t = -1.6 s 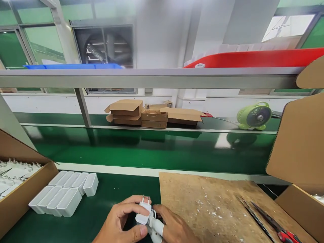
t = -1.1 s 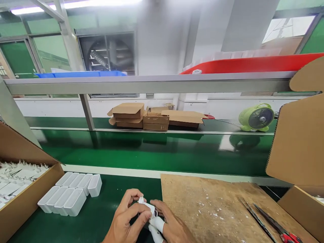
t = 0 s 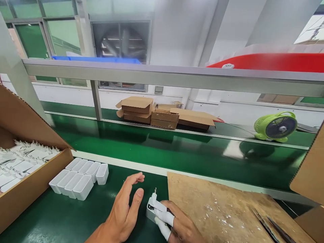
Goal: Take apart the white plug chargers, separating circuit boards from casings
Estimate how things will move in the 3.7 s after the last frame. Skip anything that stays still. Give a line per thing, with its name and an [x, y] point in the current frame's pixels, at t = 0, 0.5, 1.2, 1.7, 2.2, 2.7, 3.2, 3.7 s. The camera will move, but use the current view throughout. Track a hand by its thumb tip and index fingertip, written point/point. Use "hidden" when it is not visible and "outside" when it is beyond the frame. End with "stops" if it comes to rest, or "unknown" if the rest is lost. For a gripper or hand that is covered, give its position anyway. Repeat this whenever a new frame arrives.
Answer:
white plug charger: [154, 209] [158, 211] [156, 209] [158, 210] [161, 210] [163, 216] [159, 210] [160, 216]
left hand: [138, 189]/[140, 175] [152, 214]/[161, 199] [149, 208]/[155, 201] [149, 207]/[155, 201] [156, 229]/[150, 187] [161, 232]/[154, 195] [150, 222]/[161, 198] [150, 223]/[164, 210]
right hand: [163, 220]/[149, 207] [167, 226]/[151, 211] [165, 225]/[154, 214] [164, 223]/[161, 205] [166, 208]/[157, 202] [170, 208]/[158, 210] [162, 224]/[163, 211] [161, 226]/[165, 211]

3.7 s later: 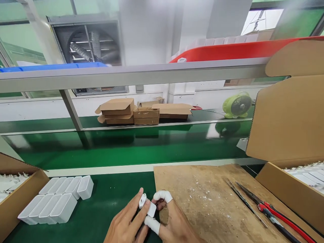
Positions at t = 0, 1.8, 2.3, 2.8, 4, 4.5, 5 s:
white plug charger: [148, 208] [132, 202] stops
thin bent translucent strip: hidden hidden [172, 154] [118, 152] stops

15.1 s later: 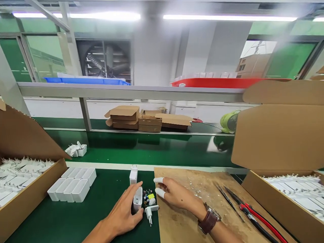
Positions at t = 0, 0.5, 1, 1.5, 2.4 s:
white charger casing: [138, 199] [131, 203] [130, 203] [139, 202] [139, 200]
left hand: [138, 210]/[142, 183] [129, 216]/[137, 185] [131, 216]/[135, 183] [137, 210]/[141, 181] [136, 207]/[140, 180]
right hand: [158, 194]/[154, 191] [149, 217]/[146, 193] [156, 206]/[148, 188] [156, 211]/[151, 192] [156, 211]/[150, 193]

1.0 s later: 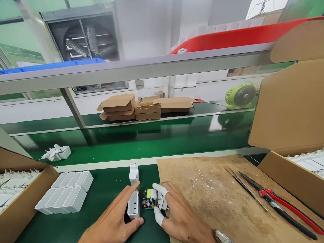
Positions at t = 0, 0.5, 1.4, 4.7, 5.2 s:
white charger casing: [134, 205] [143, 206] [142, 205] [148, 209] [150, 209]
circuit board with white plug cap: [152, 199] [152, 208] [152, 207] [150, 202] [144, 199]
left hand: [136, 219]/[137, 182] [142, 214]/[142, 183] [140, 210]/[141, 181] [141, 211]/[147, 193] [139, 203]/[141, 202]
right hand: [163, 207]/[152, 187] [164, 217]/[154, 199] [163, 215]/[154, 198] [158, 222]/[151, 221] [155, 217]/[151, 214]

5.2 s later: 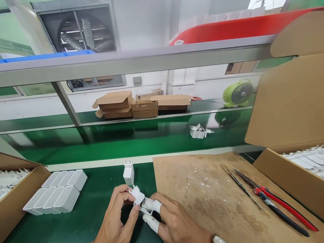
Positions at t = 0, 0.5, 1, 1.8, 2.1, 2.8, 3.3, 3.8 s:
white plug charger: [129, 174] [129, 174] [129, 174] [129, 174] [129, 174] [134, 174] [144, 172] [144, 170]
white charger casing: [144, 208] [145, 206] [145, 203] [148, 205] [126, 190] [125, 173] [135, 171] [136, 170]
circuit board with white plug cap: [139, 198] [146, 185] [146, 184] [144, 198] [122, 182] [125, 166] [136, 164] [135, 164]
left hand: [133, 203]/[135, 201] [149, 224]/[134, 184] [148, 220]/[135, 183] [149, 214]/[148, 205] [122, 192]/[123, 186] [134, 180]/[129, 149] [141, 178]/[139, 149] [150, 173]/[127, 152]
right hand: [149, 216]/[145, 213] [149, 201]/[148, 196] [151, 197]/[150, 193] [156, 220]/[149, 195] [154, 215]/[152, 190] [151, 208]/[150, 198] [157, 199]/[158, 194] [160, 203]/[158, 196]

